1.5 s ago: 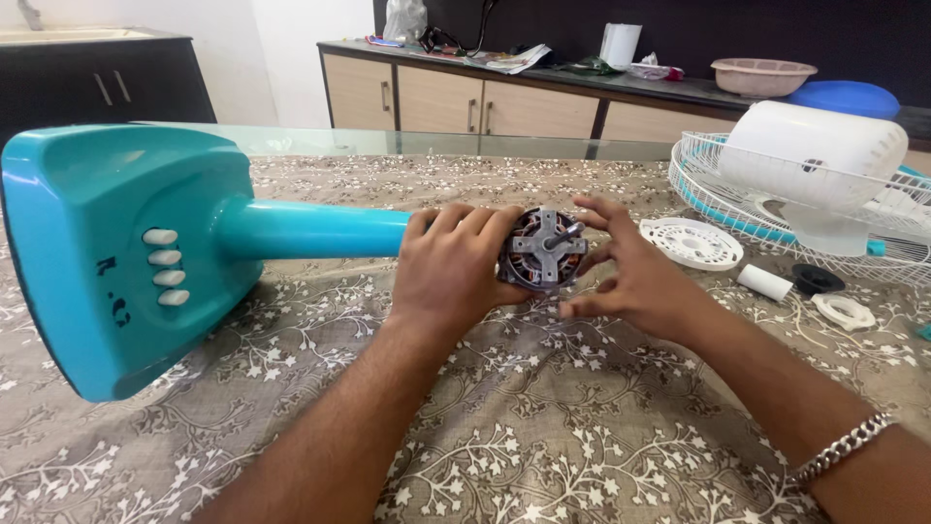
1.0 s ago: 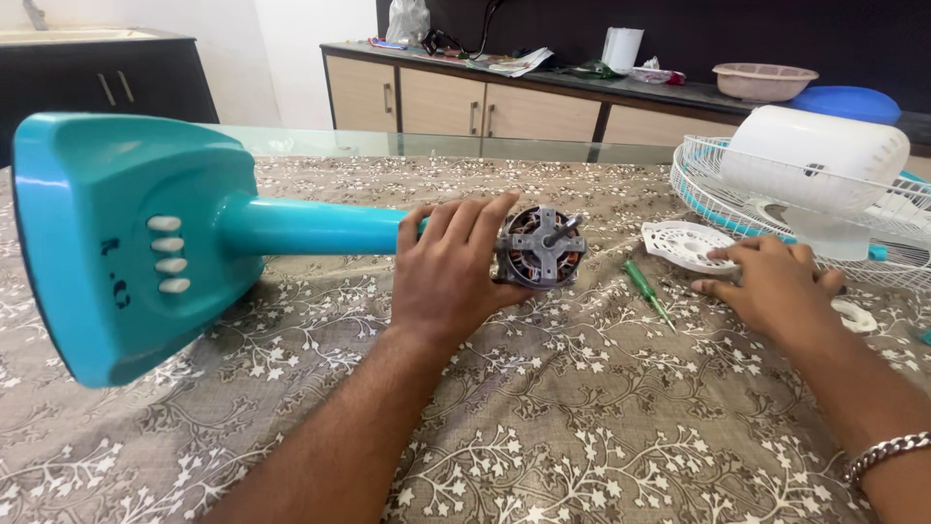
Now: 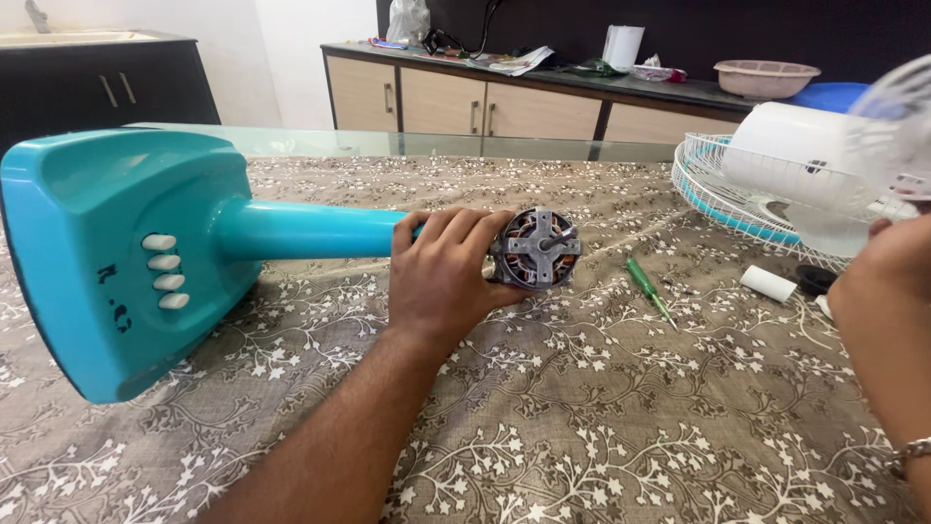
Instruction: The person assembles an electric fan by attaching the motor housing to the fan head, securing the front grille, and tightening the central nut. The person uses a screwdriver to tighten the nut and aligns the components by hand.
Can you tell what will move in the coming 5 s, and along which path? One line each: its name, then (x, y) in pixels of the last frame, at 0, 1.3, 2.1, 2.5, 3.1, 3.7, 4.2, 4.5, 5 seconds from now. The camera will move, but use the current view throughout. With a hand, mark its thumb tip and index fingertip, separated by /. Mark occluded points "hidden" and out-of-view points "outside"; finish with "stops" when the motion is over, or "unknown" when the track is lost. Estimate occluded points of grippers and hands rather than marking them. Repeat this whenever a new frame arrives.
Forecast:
round white slotted motor cover: (899, 131) (580, 237) (549, 244) (539, 239) (544, 251) (547, 249) (540, 252) (543, 251) (547, 244)
left hand: (533, 299)/(507, 214) (537, 308)/(512, 232) (539, 301)/(509, 226) (540, 305)/(464, 169) (566, 335)/(527, 198) (565, 258)/(549, 223) (562, 241)/(544, 223) (563, 264)/(543, 232) (568, 241)/(545, 221)
right hand: outside/(905, 197) (628, 189)/(587, 202) (589, 211)/(575, 195) (560, 248)/(575, 204) (566, 231)/(561, 209) (563, 226)/(568, 204) (565, 231)/(565, 206) (560, 230)/(562, 209) (558, 230)/(562, 209)

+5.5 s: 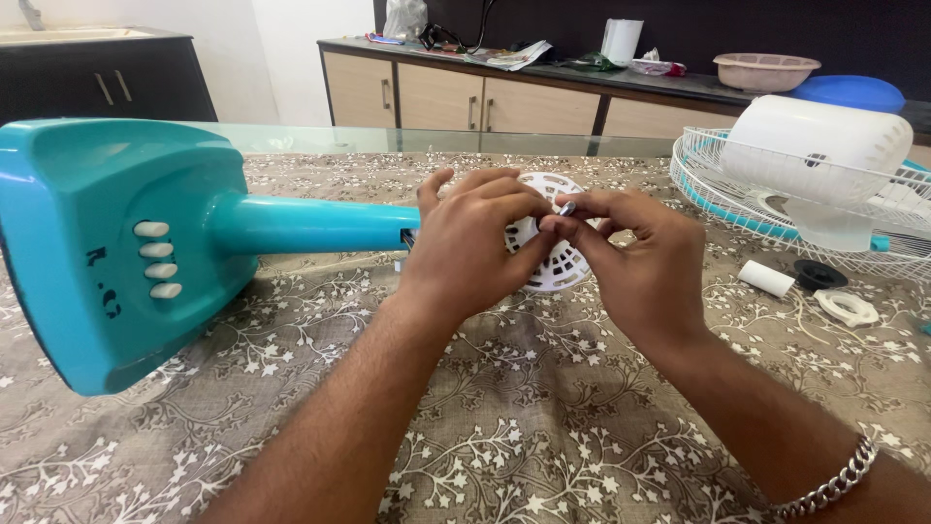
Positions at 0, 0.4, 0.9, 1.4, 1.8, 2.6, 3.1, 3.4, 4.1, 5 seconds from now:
right hand: (562, 223)/(564, 202) (546, 264)/(579, 172) (535, 309)/(565, 195) (538, 314)/(566, 197) (537, 315)/(561, 199) (673, 236)/(673, 235) (684, 292)/(685, 279) (685, 288)/(686, 283) (622, 238)/(606, 244) (608, 255)/(592, 250)

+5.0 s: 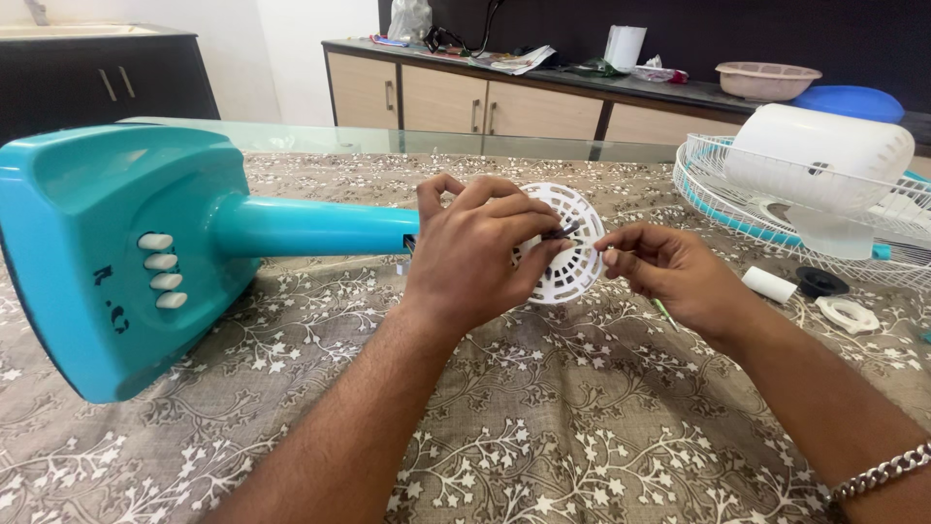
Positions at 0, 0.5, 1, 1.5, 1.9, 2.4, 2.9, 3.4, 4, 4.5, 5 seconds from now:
right hand: (610, 258)/(594, 253) (612, 256)/(596, 253) (623, 223)/(616, 213) (572, 208)/(569, 193) (569, 215)/(560, 200) (563, 229)/(553, 208) (566, 238)/(557, 215) (562, 244)/(555, 219) (561, 237)/(553, 213) (565, 231)/(558, 208) (599, 224)/(599, 209)

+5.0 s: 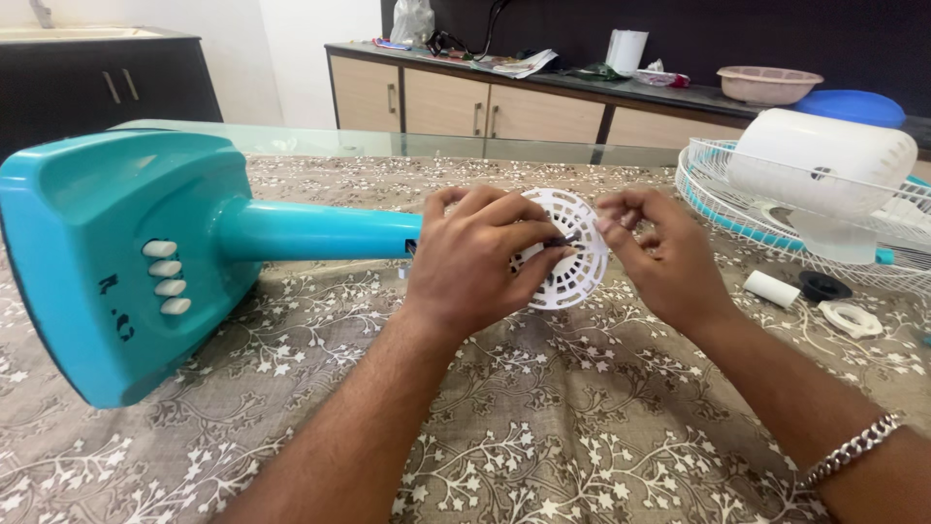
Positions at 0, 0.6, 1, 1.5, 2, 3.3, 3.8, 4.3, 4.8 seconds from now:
right hand: (604, 227)/(604, 213) (683, 274)/(691, 269) (662, 280)/(669, 275) (671, 279)/(662, 277) (643, 244)/(630, 229) (619, 253)/(604, 254) (629, 247)/(615, 241) (625, 253)/(620, 244) (627, 253)/(623, 245)

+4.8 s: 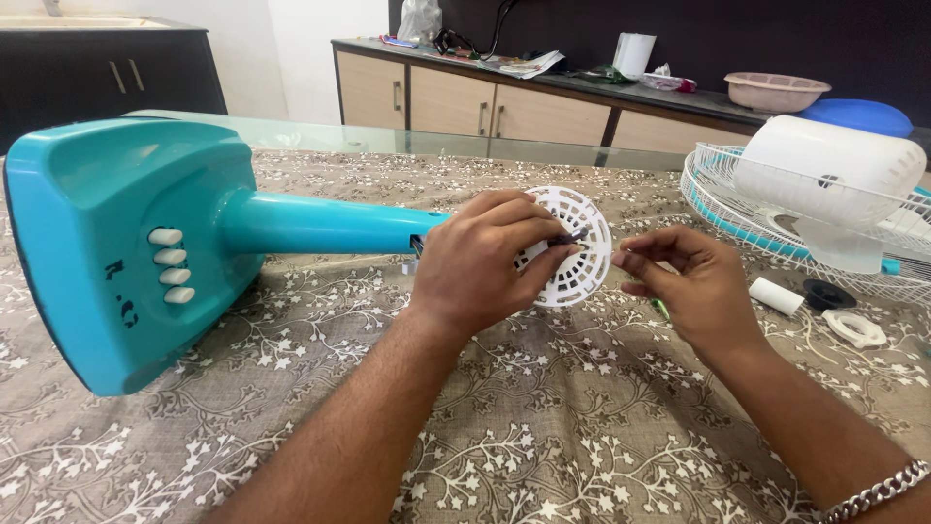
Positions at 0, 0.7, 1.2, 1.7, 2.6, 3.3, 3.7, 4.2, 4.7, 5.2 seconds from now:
right hand: (632, 255)/(627, 247) (593, 258)/(599, 247) (588, 261)/(594, 248) (588, 264)/(594, 251) (581, 268)/(590, 257) (691, 233)/(704, 233) (670, 300)/(689, 295) (659, 246)/(648, 231) (600, 284)/(588, 266) (585, 290)/(582, 275)

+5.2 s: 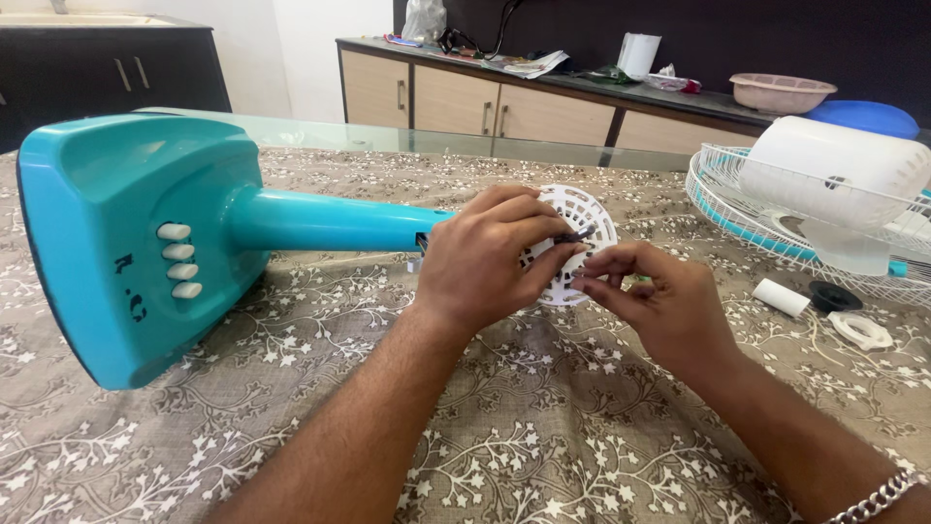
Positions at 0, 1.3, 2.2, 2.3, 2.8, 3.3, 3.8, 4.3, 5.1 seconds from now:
green screwdriver: (644, 281) hidden (644, 283) (639, 272) (689, 175) (635, 177) (633, 181) (616, 189) (604, 188)
right hand: (588, 287)/(586, 273) (560, 298)/(563, 276) (643, 302)/(653, 297) (648, 292)/(654, 294) (651, 192)/(646, 173) (604, 193)/(611, 175) (603, 195)/(611, 175) (593, 203)/(632, 143) (611, 187)/(617, 143)

